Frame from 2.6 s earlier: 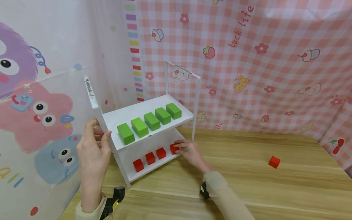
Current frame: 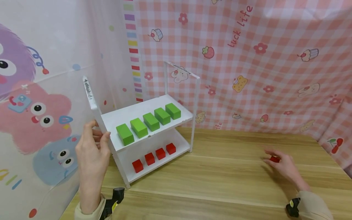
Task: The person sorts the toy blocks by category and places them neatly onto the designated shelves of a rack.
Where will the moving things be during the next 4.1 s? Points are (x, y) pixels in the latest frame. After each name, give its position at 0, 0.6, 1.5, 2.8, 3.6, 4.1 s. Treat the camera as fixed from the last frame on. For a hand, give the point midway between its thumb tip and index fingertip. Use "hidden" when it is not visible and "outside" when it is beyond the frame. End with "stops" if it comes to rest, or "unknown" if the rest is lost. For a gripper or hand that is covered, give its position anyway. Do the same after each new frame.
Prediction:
red cube block: (274, 160) (274, 161) (255, 153) (213, 150) (186, 148) hidden
right hand: (259, 152) (267, 159) (251, 151) (210, 149) (185, 147) unknown

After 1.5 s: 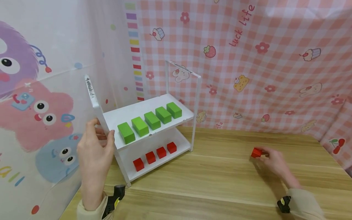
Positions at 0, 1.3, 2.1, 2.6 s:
red cube block: (256, 153) (213, 149) (187, 147) hidden
right hand: (252, 151) (211, 149) (186, 146) unknown

